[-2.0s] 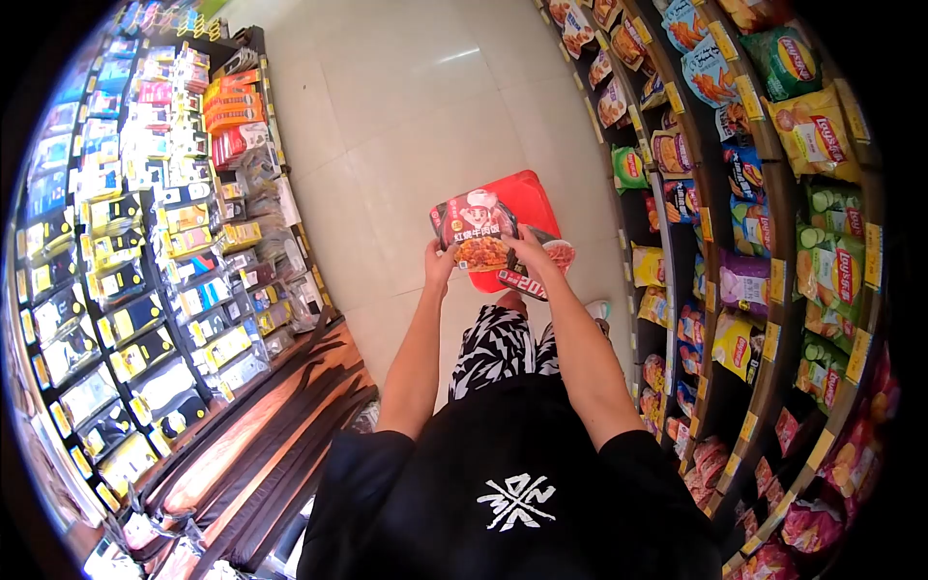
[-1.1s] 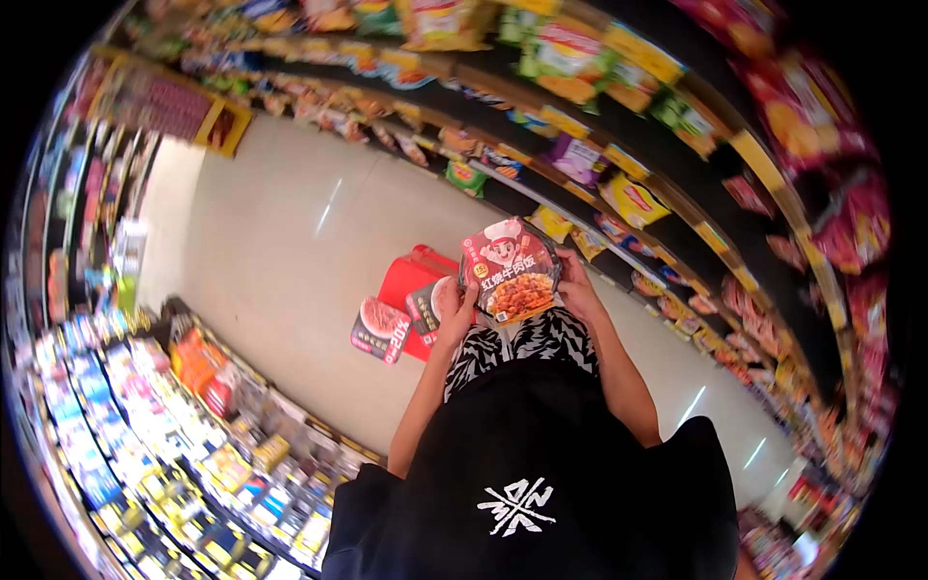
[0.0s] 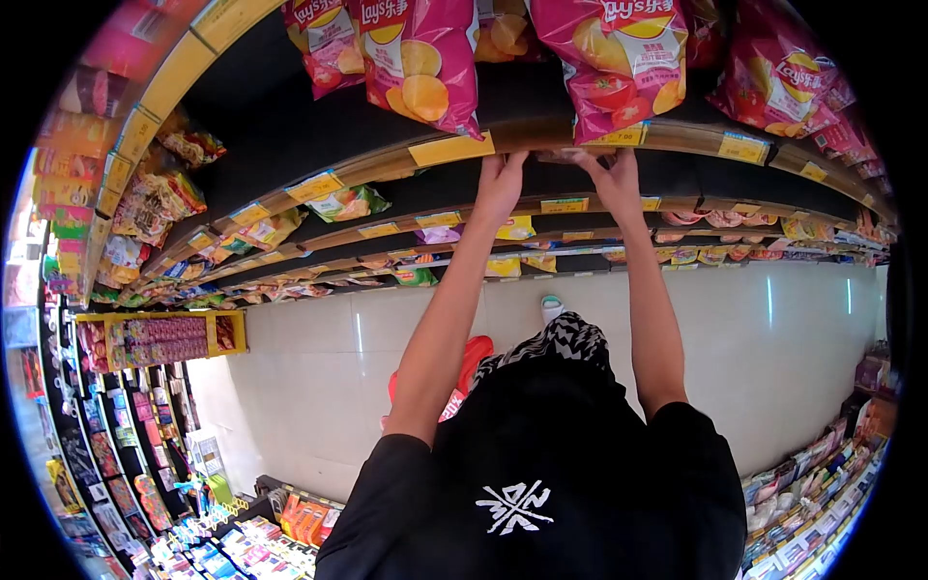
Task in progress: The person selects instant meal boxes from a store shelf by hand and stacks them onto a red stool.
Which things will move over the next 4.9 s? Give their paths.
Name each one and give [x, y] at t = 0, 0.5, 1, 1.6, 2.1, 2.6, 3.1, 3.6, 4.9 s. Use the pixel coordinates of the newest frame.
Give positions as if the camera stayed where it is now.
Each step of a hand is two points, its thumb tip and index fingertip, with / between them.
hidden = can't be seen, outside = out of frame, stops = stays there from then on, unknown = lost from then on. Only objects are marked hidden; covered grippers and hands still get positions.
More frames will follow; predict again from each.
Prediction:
left hand: [523, 143]/[522, 133] [560, 140]/[553, 137] [492, 298]/[490, 253] [426, 492]/[402, 514] unknown
right hand: [576, 156]/[597, 126] [569, 135]/[579, 114] [532, 231]/[546, 203] [503, 306]/[506, 276] unknown

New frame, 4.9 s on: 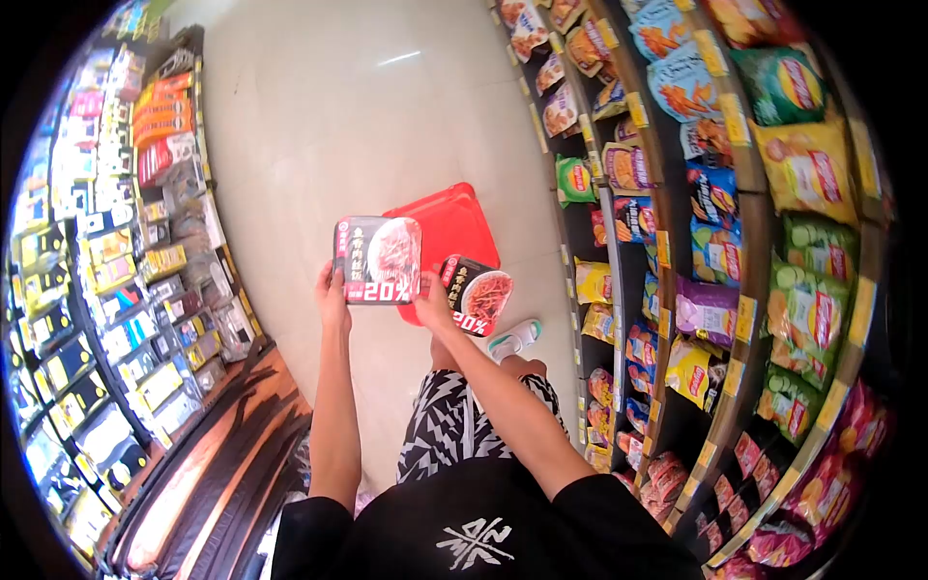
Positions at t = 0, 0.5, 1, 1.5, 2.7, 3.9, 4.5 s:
black and red 20% shredded pork rice box: [377, 260] [569, 384] [715, 469] [756, 457] [755, 450] stops
black and red 20% shredded pork rice box: [473, 294] [473, 294] [473, 294] [473, 294] [473, 294] [468, 296] [453, 336]
left hand: [339, 269]/[338, 260] [510, 365]/[518, 347] [710, 471]/[726, 445] [745, 466]/[763, 453] [505, 386]/[498, 371] [448, 302]/[436, 288] [414, 342]/[411, 329]
right hand: [415, 294]/[419, 274] [567, 452]/[599, 415] [671, 493]/[693, 486] [727, 475]/[741, 474] [616, 429]/[645, 416] [482, 306]/[496, 294] [492, 359]/[496, 324]

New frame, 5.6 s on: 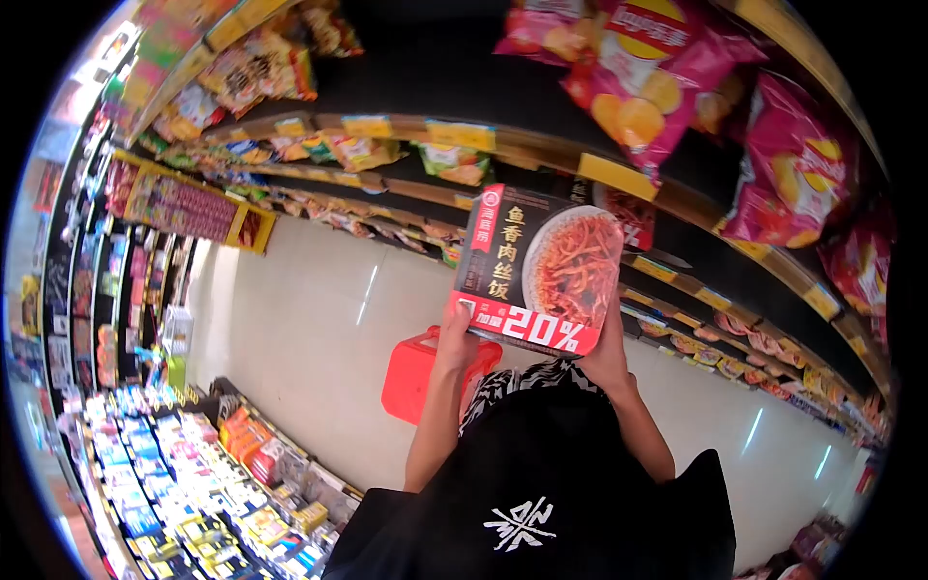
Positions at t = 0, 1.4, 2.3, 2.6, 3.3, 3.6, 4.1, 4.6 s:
black and red 20% shredded pork rice box: [538, 270] [617, 201] stops
left hand: [456, 300]/[474, 271] [604, 219]/[576, 188] [518, 380]/[512, 362] [529, 394]/[530, 375] [650, 369]/[654, 349] [766, 339]/[770, 314] [796, 294]/[794, 277] [799, 294]/[792, 274]
right hand: [554, 335]/[596, 272] [639, 232]/[665, 206] [593, 375]/[620, 354] [585, 409]/[610, 392] [757, 360]/[757, 346] [823, 329]/[819, 317] [807, 293]/[805, 287] [834, 326]/[831, 317]

